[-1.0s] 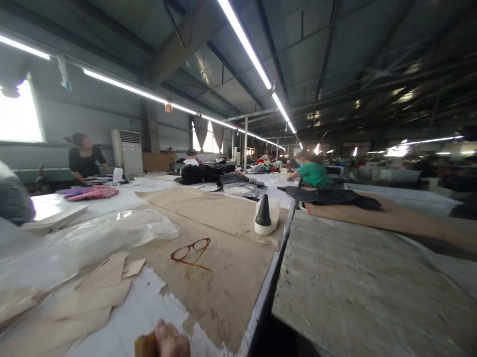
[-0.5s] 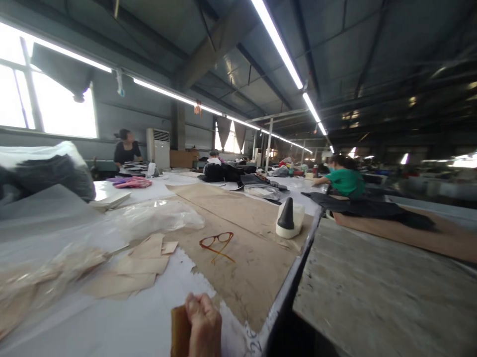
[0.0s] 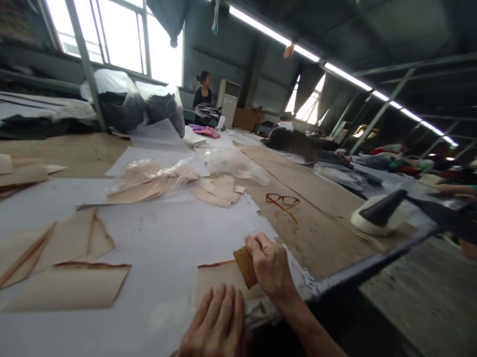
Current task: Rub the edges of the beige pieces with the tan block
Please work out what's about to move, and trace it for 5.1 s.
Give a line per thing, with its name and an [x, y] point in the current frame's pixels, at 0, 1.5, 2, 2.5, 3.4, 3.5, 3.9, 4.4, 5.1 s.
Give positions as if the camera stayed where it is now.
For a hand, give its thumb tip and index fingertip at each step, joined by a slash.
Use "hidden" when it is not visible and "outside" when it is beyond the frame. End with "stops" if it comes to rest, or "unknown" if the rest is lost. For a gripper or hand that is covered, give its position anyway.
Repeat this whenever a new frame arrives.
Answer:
tan block: [246, 266] [230, 247] [216, 246] [204, 245] [208, 253] [206, 248] [222, 250] [206, 256] [217, 255]
stack of beige pieces: [222, 282] [222, 290] [217, 287] [212, 284] [210, 285] [209, 285] [214, 286] [208, 284] [211, 286]
right hand: [249, 236]/[249, 253] [240, 222]/[236, 231] [218, 245]/[219, 246] [214, 228]/[214, 231] [217, 232]/[220, 240] [216, 227]/[219, 235] [229, 222]/[230, 231] [216, 233]/[221, 242] [225, 225]/[226, 234]

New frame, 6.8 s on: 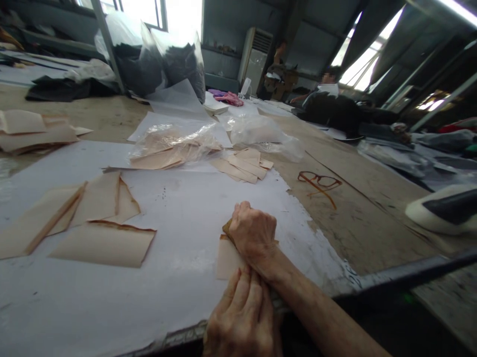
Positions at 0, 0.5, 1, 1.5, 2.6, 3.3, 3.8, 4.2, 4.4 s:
tan block: [227, 229] [241, 205] [226, 226] [223, 211] [247, 250] [228, 242] [224, 226] [233, 245] [223, 238]
stack of beige pieces: [236, 259] [245, 261] [234, 259] [238, 257] [239, 267] [236, 272] [239, 272] [237, 279] [236, 278]
left hand: [272, 302]/[272, 278] [276, 308]/[273, 276] [267, 299]/[270, 282] [272, 300]/[271, 274] [247, 313]/[248, 276] [244, 315]/[250, 286] [246, 320]/[248, 285] stops
right hand: [239, 205]/[241, 214] [257, 184]/[257, 192] [237, 204]/[240, 213] [237, 189]/[239, 196] [252, 215]/[253, 232] [240, 217]/[242, 225] [236, 206]/[238, 211] [244, 211]/[245, 220] [236, 216]/[239, 225]

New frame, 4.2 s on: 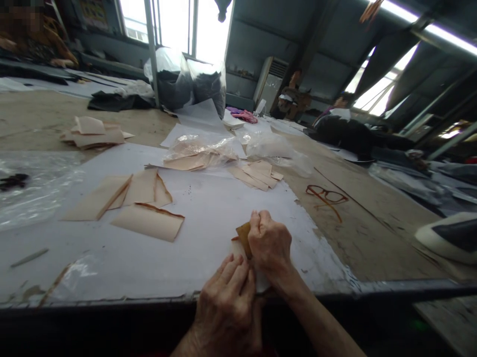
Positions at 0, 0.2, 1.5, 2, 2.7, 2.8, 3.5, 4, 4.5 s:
tan block: [245, 239] [237, 233] [232, 231] [231, 216] [230, 230] [230, 229] [244, 209] [229, 233] [225, 221]
right hand: [257, 211]/[257, 220] [250, 214]/[251, 224] [244, 209]/[245, 218] [246, 196]/[246, 204] [242, 209]/[244, 218] [243, 207]/[244, 216] [257, 191]/[256, 199] [240, 210]/[243, 220] [237, 200]/[239, 208]

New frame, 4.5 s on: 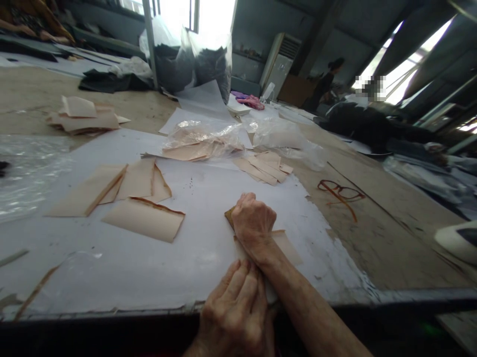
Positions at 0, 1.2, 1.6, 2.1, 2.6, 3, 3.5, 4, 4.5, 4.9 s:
tan block: [230, 217] [228, 216] [243, 224] [230, 227] [245, 202] [230, 232] [224, 215] [241, 232] [227, 226] [234, 202]
left hand: [271, 300]/[269, 276] [270, 299]/[268, 275] [268, 303]/[269, 272] [265, 294]/[269, 277] [271, 303]/[272, 277] [268, 300]/[273, 286] [268, 296]/[273, 279] [270, 301]/[273, 280] [265, 295]/[272, 280] [268, 303]/[272, 276]
right hand: [244, 195]/[245, 204] [241, 194]/[243, 204] [256, 194]/[256, 204] [243, 203]/[245, 212] [258, 186]/[251, 198] [241, 209]/[243, 217] [240, 192]/[240, 201] [253, 205]/[253, 215] [238, 201]/[241, 211] [250, 181]/[251, 189]

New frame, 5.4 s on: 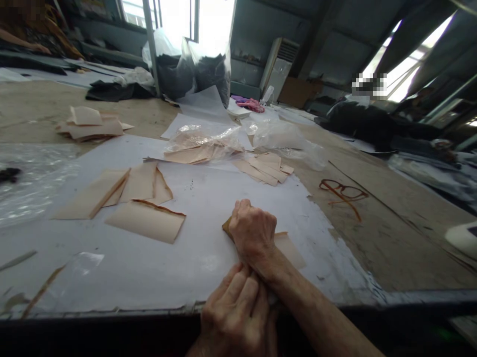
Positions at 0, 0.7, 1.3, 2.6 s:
tan block: [227, 227] [242, 232] [240, 203] [257, 252]
stack of beige pieces: [263, 265] [258, 266] [266, 262] [269, 272]
right hand: [239, 204]/[241, 213] [251, 199]/[250, 210] [259, 182]/[255, 190] [262, 219]/[262, 226]

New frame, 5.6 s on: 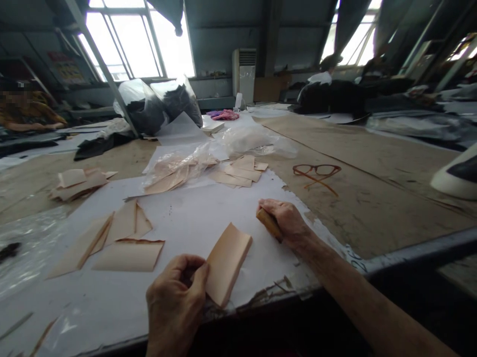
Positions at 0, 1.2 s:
tan block: [269, 224] [253, 242]
stack of beige pieces: [227, 263] [212, 253]
left hand: [207, 262]/[204, 264] [205, 290]/[226, 273]
right hand: [261, 200]/[264, 213] [247, 213]/[257, 228]

